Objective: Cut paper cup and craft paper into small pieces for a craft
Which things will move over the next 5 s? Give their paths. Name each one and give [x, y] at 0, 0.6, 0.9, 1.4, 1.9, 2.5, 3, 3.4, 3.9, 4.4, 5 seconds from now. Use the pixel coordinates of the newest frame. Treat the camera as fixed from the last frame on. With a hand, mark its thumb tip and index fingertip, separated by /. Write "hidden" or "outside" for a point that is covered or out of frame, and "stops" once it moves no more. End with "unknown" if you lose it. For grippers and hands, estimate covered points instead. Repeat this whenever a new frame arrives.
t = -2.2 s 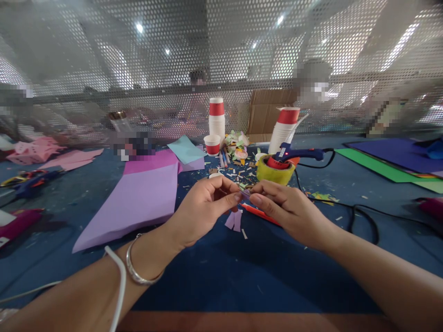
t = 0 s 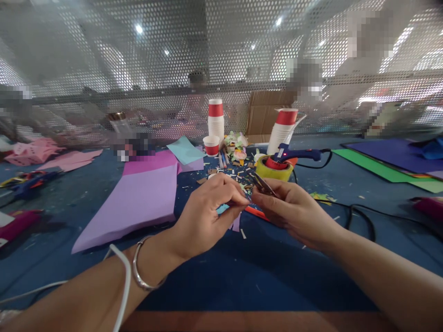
pointed purple paper piece: [246, 203] [237, 198] [230, 188] [235, 191] [237, 194] [239, 191] [245, 194] [246, 195] [242, 188] [248, 192] [251, 200]
red-handled scissors: [267, 189] [267, 190] [254, 192] [253, 194] [252, 193] [251, 191] [252, 191] [252, 191] [253, 190] hidden hidden
left hand: [244, 203]/[248, 208] [252, 205]/[245, 193] [239, 189]/[233, 189] [242, 193]/[237, 193] [244, 194]/[237, 194] [240, 194]/[230, 193] [250, 198]/[234, 198] [254, 201]/[236, 200] [247, 193]/[233, 193] [254, 197]/[240, 201] [263, 204]/[243, 206]
right hand: [249, 194]/[257, 201] [247, 194]/[258, 200] [254, 185]/[257, 203] [250, 192]/[259, 209] [250, 191]/[266, 211] [252, 191]/[262, 209] [251, 191]/[264, 210] [252, 190]/[264, 211] [254, 186]/[266, 206] [252, 188]/[265, 209] [252, 190]/[265, 212]

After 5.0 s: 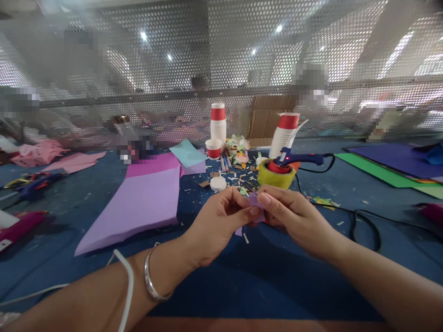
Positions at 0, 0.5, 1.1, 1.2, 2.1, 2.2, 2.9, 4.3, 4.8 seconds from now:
pointed purple paper piece: [255, 204] [253, 207] [248, 238] [248, 239] [242, 235] stops
red-handled scissors: hidden [263, 201] [269, 211] [272, 211] [281, 209] [280, 208] [289, 198] stops
orange marker: [265, 220] [265, 220] [254, 206] [257, 203] [261, 200] [261, 200] [261, 200] [272, 212] [272, 208]
left hand: [267, 208]/[246, 210] [262, 210]/[243, 210] [247, 240]/[253, 235] [244, 240]/[252, 237] [212, 205]/[218, 211] [211, 205]/[217, 210] [229, 227]/[234, 226] [224, 206]/[230, 209] [247, 246]/[254, 246]
right hand: [256, 194]/[268, 216] [260, 185]/[269, 208] [252, 212]/[267, 223] [254, 208]/[270, 219] [261, 219]/[263, 211] [261, 220]/[262, 210] [261, 224]/[260, 230] [272, 204]/[271, 207] [268, 207]/[256, 205]

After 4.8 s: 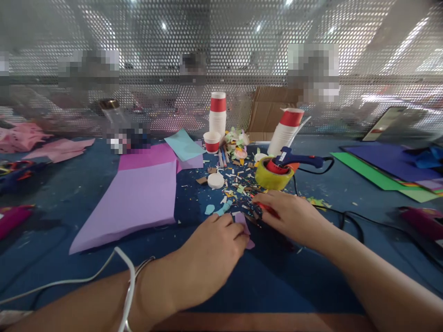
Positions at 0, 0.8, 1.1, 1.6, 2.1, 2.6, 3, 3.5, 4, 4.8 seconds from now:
orange marker: [267, 208] [257, 223] [259, 226] [259, 226] [261, 228] [273, 207] [272, 208] [270, 208] [270, 209] [274, 206]
left hand: [243, 247]/[249, 246] [249, 251]/[260, 244] [246, 247]/[255, 241] [250, 246]/[258, 239] [254, 250]/[264, 238] [255, 254]/[263, 242] [255, 255]/[263, 242] [256, 255]/[263, 243] [256, 257]/[263, 243] [256, 258]/[262, 243]
right hand: [265, 208]/[253, 205] [262, 215]/[250, 209] [262, 218]/[251, 213] [261, 219]/[247, 215] [260, 221]/[246, 217] [257, 208]/[259, 214] [259, 210]/[262, 216] [256, 210]/[260, 216] [258, 210]/[261, 217] [261, 207]/[264, 215]

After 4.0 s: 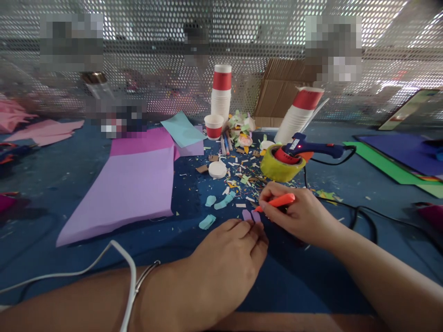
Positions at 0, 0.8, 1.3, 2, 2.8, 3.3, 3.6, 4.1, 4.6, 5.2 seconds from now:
right hand: [264, 204]/[267, 211] [268, 200]/[271, 209] [257, 206]/[261, 213] [255, 206]/[256, 212] [261, 202]/[264, 210] [265, 201]/[270, 210] stops

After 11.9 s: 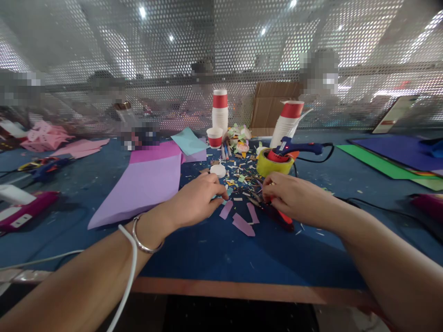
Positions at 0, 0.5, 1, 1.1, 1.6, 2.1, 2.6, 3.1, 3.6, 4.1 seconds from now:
orange marker: hidden [272, 200] [268, 199] [267, 196] [267, 195] [266, 190] hidden hidden hidden hidden
white paper cup bottom: [218, 171] [217, 170] [222, 168] [230, 172] [238, 179] [243, 178] [239, 189] stops
white paper cup bottom: hidden hidden hidden hidden [234, 183] [218, 179] [213, 181] stops
large lavender paper sheet: [143, 187] [143, 187] [143, 187] [143, 187] [143, 187] [143, 187] [128, 191] [127, 176] [139, 154] [139, 163]
left hand: [223, 199]/[228, 202] [219, 178]/[221, 164] [225, 177]/[225, 163] [232, 181]/[234, 162] [241, 194]/[242, 160] [224, 182]/[219, 177] [204, 180]/[201, 174] [165, 171]/[175, 168] [168, 163]/[177, 164] [176, 177]/[181, 178]

